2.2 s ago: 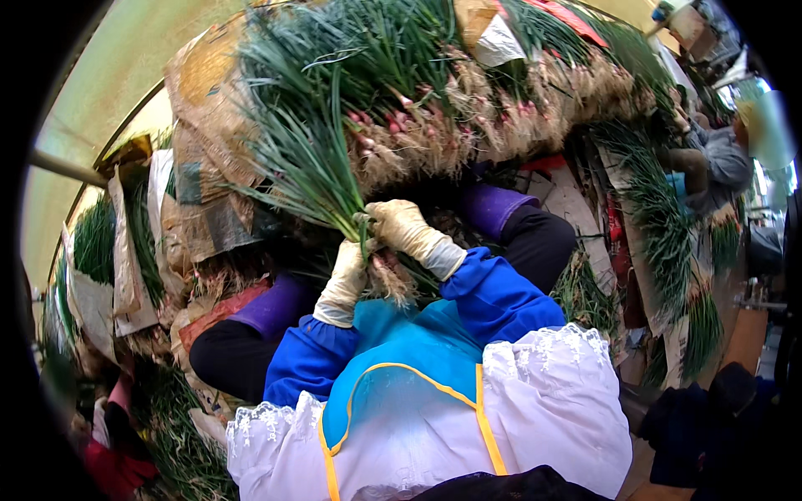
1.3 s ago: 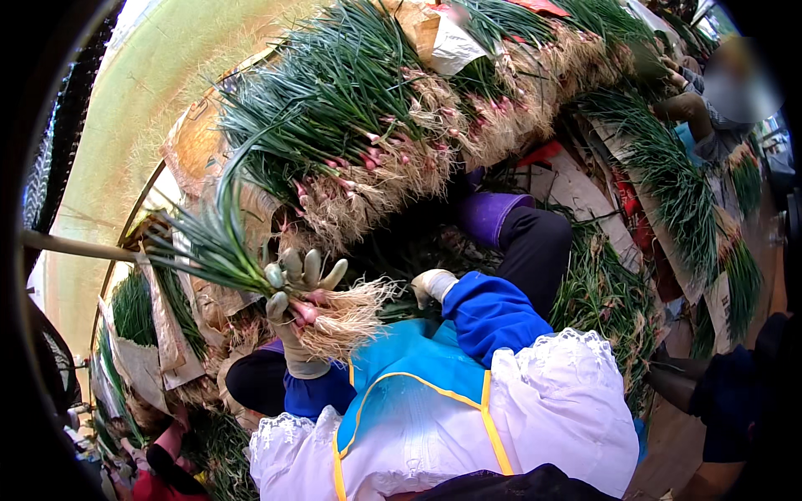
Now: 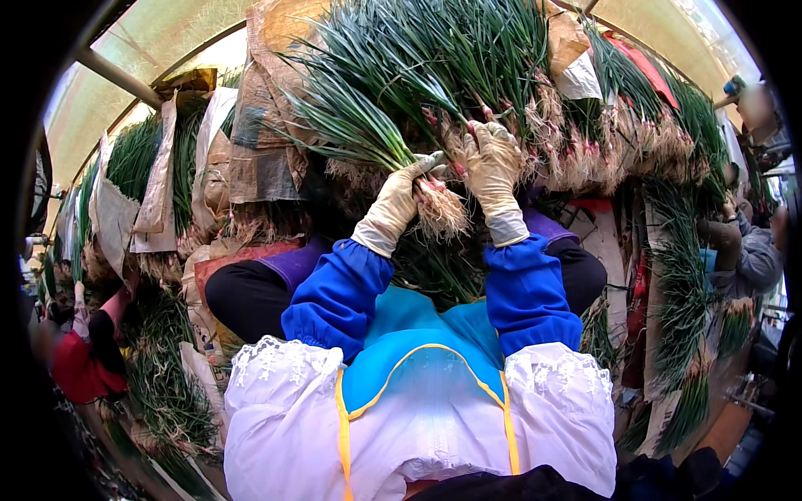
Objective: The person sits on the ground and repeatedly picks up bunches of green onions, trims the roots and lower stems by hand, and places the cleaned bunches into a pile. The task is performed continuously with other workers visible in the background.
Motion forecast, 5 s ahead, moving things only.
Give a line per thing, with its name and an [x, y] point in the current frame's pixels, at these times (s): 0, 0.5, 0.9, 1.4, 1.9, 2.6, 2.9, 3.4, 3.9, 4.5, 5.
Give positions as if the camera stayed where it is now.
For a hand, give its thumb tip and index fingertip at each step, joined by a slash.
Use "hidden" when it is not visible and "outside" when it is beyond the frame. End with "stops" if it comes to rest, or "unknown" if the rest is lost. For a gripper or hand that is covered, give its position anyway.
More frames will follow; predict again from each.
bunch of green onions: [382, 150] [384, 157] [352, 187] [372, 201] [386, 180] [337, 180] [367, 164] [353, 184] [361, 193] [350, 199] [268, 201]
left hand: [433, 159]/[439, 163] [413, 184]/[421, 185] [381, 204]/[391, 208] [402, 227]/[410, 222] [416, 202]/[426, 202] [368, 200]/[371, 192] [399, 188]/[404, 186] [395, 219]/[399, 209] [396, 216]/[396, 214] [370, 221]/[387, 217] [278, 244]/[276, 229]
right hand: [467, 135]/[475, 126] [405, 164]/[417, 165] [377, 168]/[371, 172] [423, 157]/[406, 162] [443, 148]/[436, 157] [446, 165]/[448, 163] [432, 193]/[429, 197] [506, 82]/[512, 88] [416, 178]/[423, 179] [377, 212]/[388, 205] [432, 129]/[435, 114]

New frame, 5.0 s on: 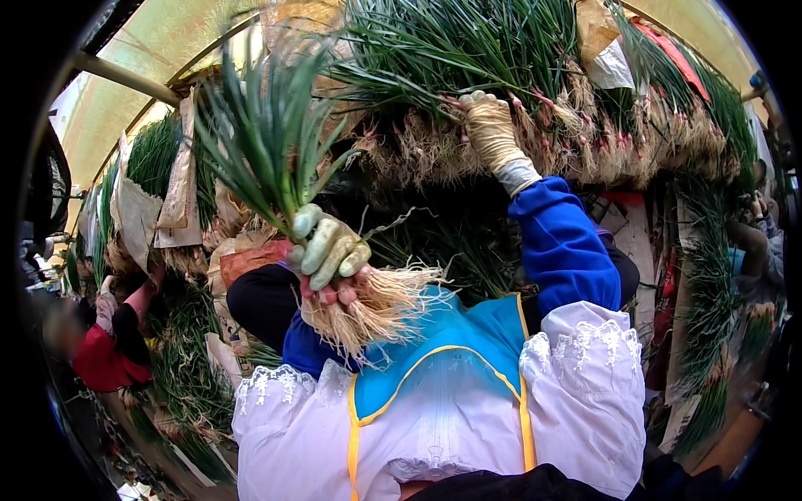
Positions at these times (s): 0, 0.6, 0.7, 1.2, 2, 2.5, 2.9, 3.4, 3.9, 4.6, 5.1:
bunch of green onions: [286, 207] [395, 166] [392, 168] [374, 167] [371, 143] [399, 152] [431, 132] [393, 145] [393, 140] [455, 130] [416, 147]
left hand: [299, 251]/[296, 236] [431, 189]/[442, 184] [424, 191]/[436, 189] [403, 182]/[414, 182] [392, 159]/[399, 150] [430, 177]/[440, 171] [457, 168]/[467, 168] [419, 176]/[421, 181] [428, 178]/[436, 177] [489, 158]/[496, 170] [436, 179]/[456, 183]
right hand: [461, 119]/[464, 104] [457, 167]/[458, 173] [431, 156]/[436, 157] [467, 211]/[470, 212] [507, 138]/[491, 156] [515, 144]/[528, 144] [472, 171]/[475, 166] [418, 131]/[420, 140] [451, 120]/[443, 121] [552, 99]/[548, 114] [456, 136]/[438, 136]

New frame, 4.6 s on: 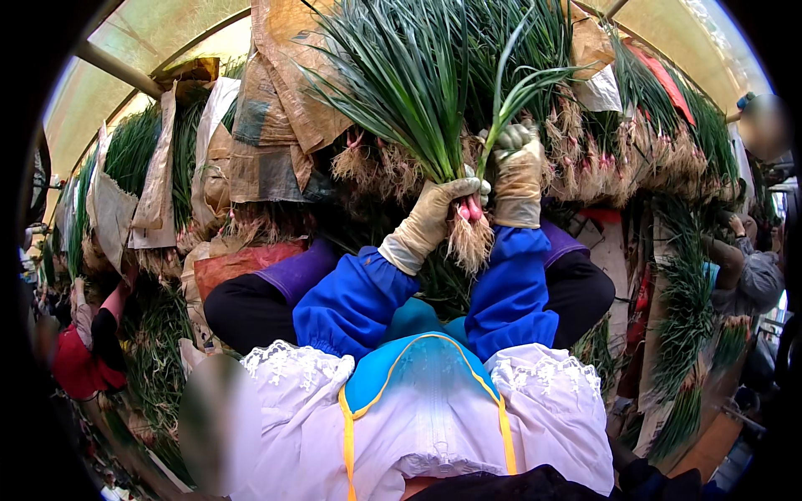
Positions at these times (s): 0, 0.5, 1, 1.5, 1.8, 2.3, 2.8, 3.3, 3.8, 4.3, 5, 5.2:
bunch of green onions: [439, 150] [396, 164] [401, 179] [389, 186] [398, 182] [366, 169] [404, 156] [394, 155] [402, 172] [379, 176] [365, 177] [402, 157]
left hand: [472, 181]/[477, 192] [416, 199]/[435, 202] [424, 209]/[435, 216] [424, 214]/[434, 217] [427, 210]/[433, 211] [387, 190]/[398, 167] [437, 185]/[452, 185] [427, 184]/[428, 194] [438, 200]/[440, 209] [401, 196]/[412, 205] [387, 198]/[395, 188] [431, 190]/[444, 185]
right hand: [535, 120]/[531, 135] [437, 155]/[419, 153] [431, 164]/[422, 168] [414, 191]/[423, 181] [479, 188]/[486, 187] [526, 122]/[538, 121] [473, 164]/[475, 158] [433, 137]/[441, 130] [446, 146]/[434, 153] [408, 189]/[418, 187] [481, 152]/[486, 155] [479, 172]/[489, 180]

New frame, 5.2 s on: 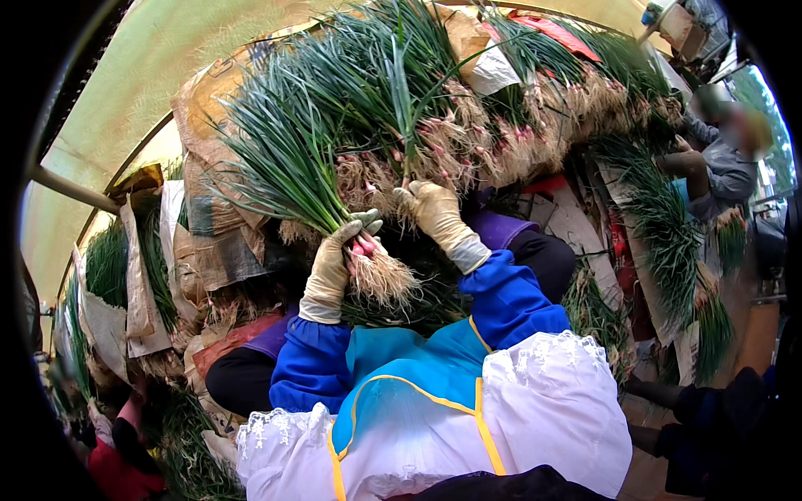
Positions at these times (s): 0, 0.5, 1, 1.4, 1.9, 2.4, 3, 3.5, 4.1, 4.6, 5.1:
bunch of green onions: [323, 207] [339, 202] [323, 219] [312, 239] [325, 233] [335, 244] [334, 248] [295, 253] [271, 235] [289, 233] [282, 267]
left hand: [357, 225]/[368, 216] [370, 234]/[379, 235] [350, 241]/[358, 231] [333, 257]/[344, 241] [350, 249]/[366, 246] [369, 256]/[378, 250] [362, 258]/[369, 267] [309, 276]/[314, 253] [303, 268]/[319, 254] [320, 258]/[333, 240] [308, 290]/[319, 271]
right hand: [397, 192]/[411, 196] [370, 202]/[384, 185] [405, 173]/[416, 179] [369, 201]/[366, 208] [352, 222]/[348, 224] [369, 206]/[366, 197] [356, 252]/[361, 243] [361, 277]/[347, 267] [302, 227]/[299, 216] [599, 283]/[579, 272] [347, 195]/[348, 153]

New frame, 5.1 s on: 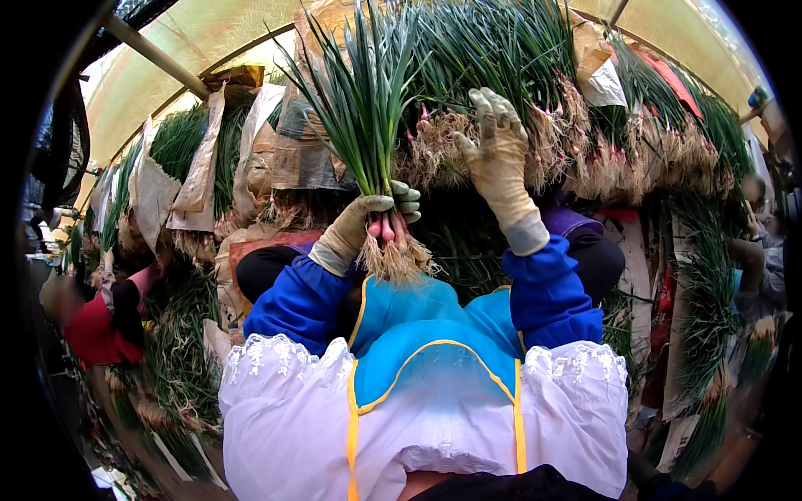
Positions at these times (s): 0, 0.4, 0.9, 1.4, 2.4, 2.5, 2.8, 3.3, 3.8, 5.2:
bunch of green onions: [373, 169] [338, 193] [359, 81] [404, 29] [415, 141] [421, 140] [419, 140] [414, 145] [406, 143] [193, 409]
left hand: [390, 199]/[405, 188] [340, 241]/[362, 238] [382, 118]/[395, 110] [404, 51]/[421, 46] [383, 154]/[381, 156] [384, 156]/[381, 158] [385, 157]/[379, 163] [388, 157]/[384, 157] [380, 161]/[381, 157] [204, 404]/[207, 399]
right hand: [459, 133]/[476, 96] [524, 79]/[535, 91] [415, 186]/[397, 173] [477, 251]/[477, 228] [503, 215]/[508, 215] [499, 205]/[507, 205] [555, 66]/[551, 61] [522, 52]/[526, 55] [458, 35]/[456, 37] [545, 47]/[543, 47]

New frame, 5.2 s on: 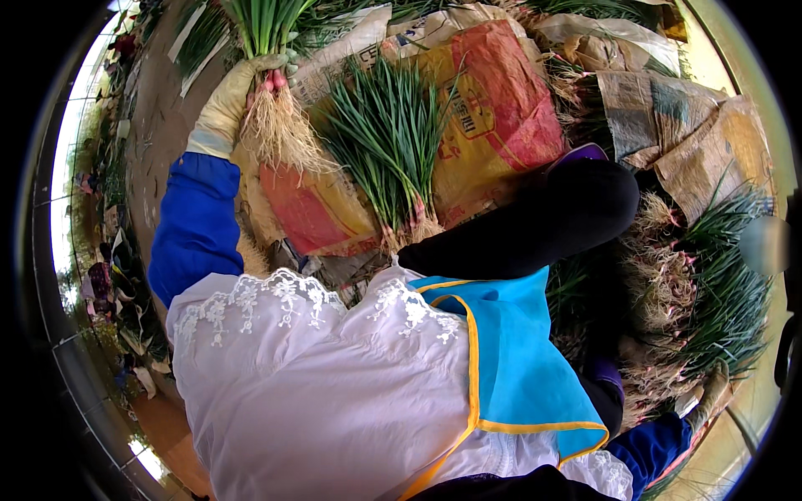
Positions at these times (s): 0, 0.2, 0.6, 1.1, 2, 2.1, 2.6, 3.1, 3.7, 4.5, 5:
bunch of green onions: [267, 44] [282, 81] [418, 146] [381, 138] [500, 148] [500, 148] hidden hidden hidden hidden hidden
single green onion: hidden hidden hidden hidden [694, 327] [680, 314] [679, 269] [669, 285] [725, 262] [683, 130] [686, 157]
left hand: [284, 55]/[293, 55] [299, 91]/[305, 91] [443, 175]/[447, 171] [413, 191]/[414, 193] [669, 327]/[659, 332] [657, 326]/[648, 330] [656, 272]/[648, 282] [647, 280]/[633, 289] [694, 281]/[685, 296] [667, 164]/[670, 180] [665, 183]/[664, 196]
right hand: [725, 357]/[725, 353] [737, 348]/[735, 345] [716, 373]/[717, 361] [681, 369]/[684, 369] [649, 331]/[640, 328] [654, 338]/[646, 330] [674, 334]/[676, 326] [667, 292]/[666, 285] [627, 317]/[629, 321] [615, 226]/[616, 231] [528, 326]/[531, 332]

